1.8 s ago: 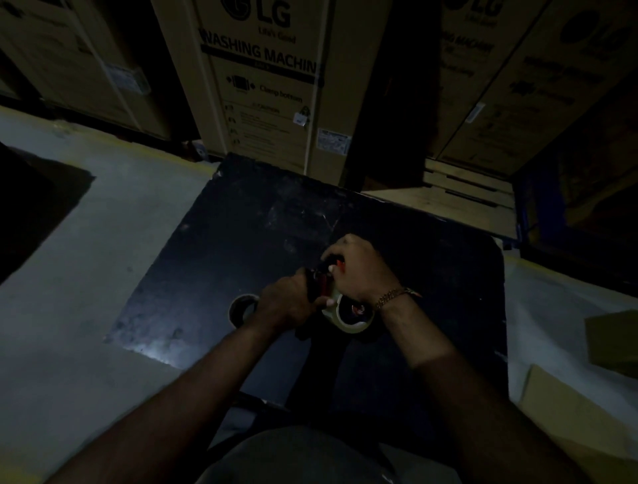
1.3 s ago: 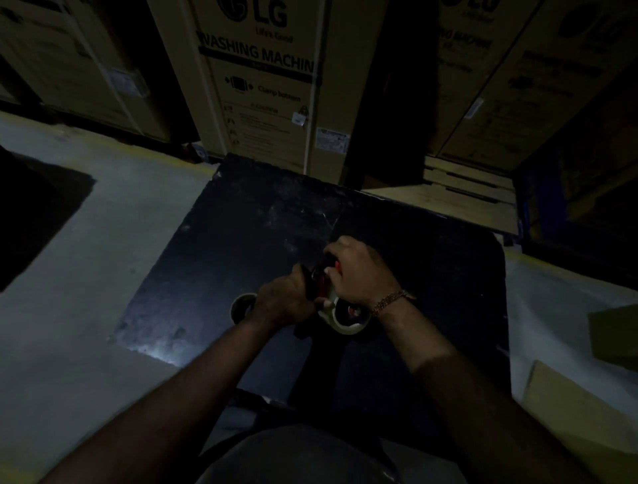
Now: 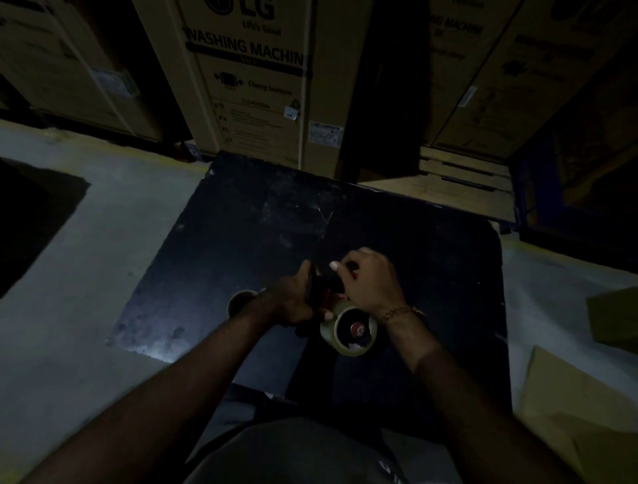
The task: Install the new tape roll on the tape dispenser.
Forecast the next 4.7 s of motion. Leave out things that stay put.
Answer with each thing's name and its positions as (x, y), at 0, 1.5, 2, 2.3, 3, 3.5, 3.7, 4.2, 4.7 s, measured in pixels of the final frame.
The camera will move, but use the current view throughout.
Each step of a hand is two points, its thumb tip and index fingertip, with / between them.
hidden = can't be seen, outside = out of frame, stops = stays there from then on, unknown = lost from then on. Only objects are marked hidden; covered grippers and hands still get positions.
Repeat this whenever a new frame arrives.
red tape dispenser with clear tape roll: (337, 309) (333, 301) (331, 298) (329, 298) (330, 288) (332, 287) (335, 292) stops
strip of clear tape: hidden hidden hidden hidden hidden (329, 245) (334, 247) (341, 242) (347, 244)
left hand: (333, 316)/(317, 279) (329, 306)/(310, 264) (324, 300)/(305, 260) (325, 301)/(305, 259) (326, 296)/(304, 255) (329, 297)/(305, 253) (330, 299)/(308, 258) (326, 293)/(309, 247) (331, 297)/(316, 253)
right hand: (336, 260)/(346, 273) (336, 281)/(334, 275) (325, 270)/(326, 261) (325, 257)/(329, 258) (330, 233)/(330, 242) (341, 230)/(340, 246) (346, 230)/(345, 245) (362, 230)/(353, 234) (366, 232)/(362, 229)

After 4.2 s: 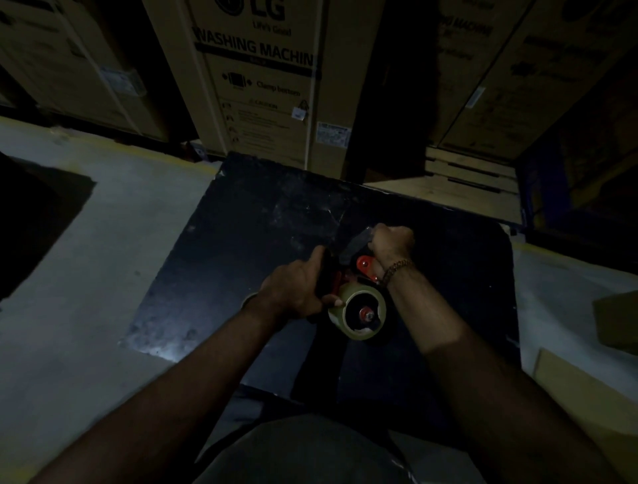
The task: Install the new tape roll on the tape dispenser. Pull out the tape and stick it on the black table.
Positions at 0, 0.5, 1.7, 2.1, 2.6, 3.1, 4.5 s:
red tape dispenser with clear tape roll: (350, 291) (353, 295) (385, 258) (408, 240) (403, 229) (414, 247) (362, 289)
strip of clear tape: (356, 245) (362, 248) hidden (346, 207) (328, 228) hidden hidden
left hand: (343, 298)/(325, 251) (348, 301)/(332, 256) (373, 275)/(333, 231) (390, 261)/(345, 223) (386, 260)/(362, 226) (326, 219)/(356, 256) (328, 278)/(324, 282)
right hand: (377, 234)/(369, 237) (381, 236)/(377, 233) (450, 262)/(422, 264) (390, 257)/(378, 245) (384, 250)/(377, 241) (411, 258)/(393, 260) (384, 293)/(377, 309)

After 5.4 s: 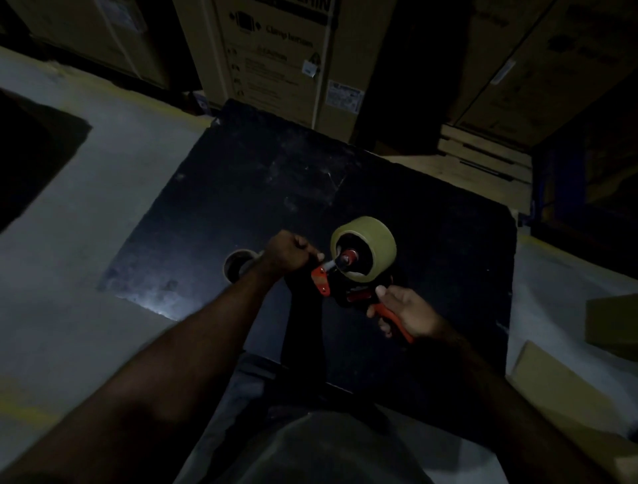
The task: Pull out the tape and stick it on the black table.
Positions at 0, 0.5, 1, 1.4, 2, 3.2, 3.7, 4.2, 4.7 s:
red tape dispenser with clear tape roll: (357, 268) (354, 285) (347, 294) (352, 298) (390, 329) (395, 335) (418, 334) (401, 355) (400, 383)
strip of clear tape: hidden hidden hidden hidden (336, 296) hidden (369, 316) (365, 315) (380, 332)
left hand: (322, 259)/(317, 260) (322, 271)/(312, 278) (304, 266)/(293, 248) (308, 271)/(286, 246) (322, 275)/(289, 252) (355, 316)/(328, 261) (378, 319)/(329, 260) stops
right hand: (376, 287)/(371, 303) (376, 303)/(378, 313) (368, 308)/(372, 320) (372, 315)/(378, 326) (416, 349)/(410, 344) (421, 353)/(439, 374) (443, 356)/(452, 377) (429, 373)/(442, 394) (429, 402)/(456, 422)

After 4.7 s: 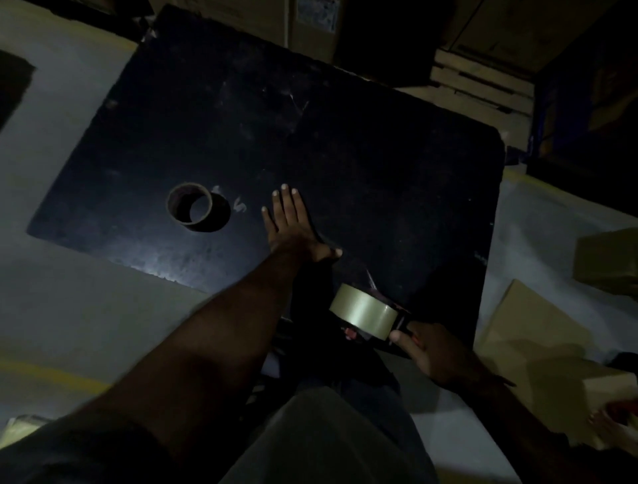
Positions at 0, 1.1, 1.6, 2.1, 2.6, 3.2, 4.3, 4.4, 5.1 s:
red tape dispenser with clear tape roll: (364, 316) (391, 297) (390, 308) (373, 321) (365, 316) (383, 297) (354, 294) (363, 283) (401, 261)
strip of clear tape: (344, 266) (298, 231) (306, 235) (304, 233) (295, 226) (299, 226) (288, 221) (288, 221) (339, 208)
left hand: (346, 253)/(290, 191) (365, 267)/(349, 212) (371, 273)/(373, 272) (357, 286)/(366, 277) (359, 264)/(339, 266) (353, 263)/(344, 266) (333, 245)/(328, 251) (330, 249)/(325, 254) (337, 214)/(332, 213)
right hand: (393, 333)/(420, 350) (415, 319)/(419, 330) (402, 336)/(403, 363) (384, 353)/(374, 368) (382, 347)/(391, 331) (398, 327)/(396, 337) (376, 316)/(382, 312) (384, 308)/(391, 311) (411, 292)/(404, 314)

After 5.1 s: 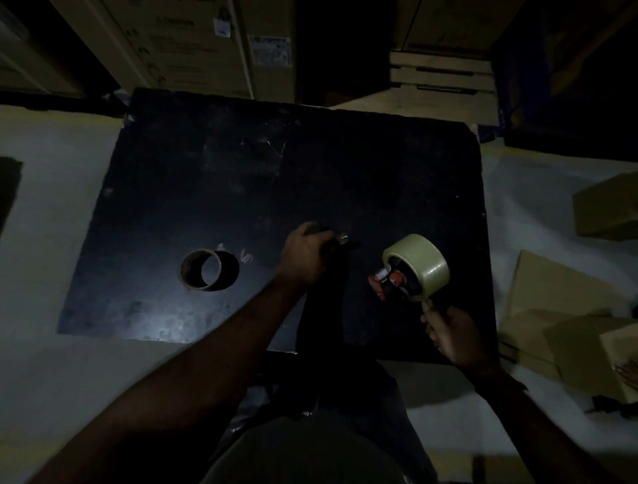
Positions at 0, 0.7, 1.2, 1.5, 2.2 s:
red tape dispenser with clear tape roll: (409, 275) (397, 262) (374, 258) (374, 257) (407, 270)
strip of clear tape: (339, 239) (313, 247) stops
left hand: (339, 246)/(333, 245) (312, 239)/(304, 236) (285, 252)/(278, 254) (289, 250)/(283, 251) (308, 242)/(304, 242)
right hand: (425, 302)/(424, 325) (410, 287)/(399, 312) (370, 285)/(366, 305) (370, 283)/(368, 298) (400, 287)/(396, 312)

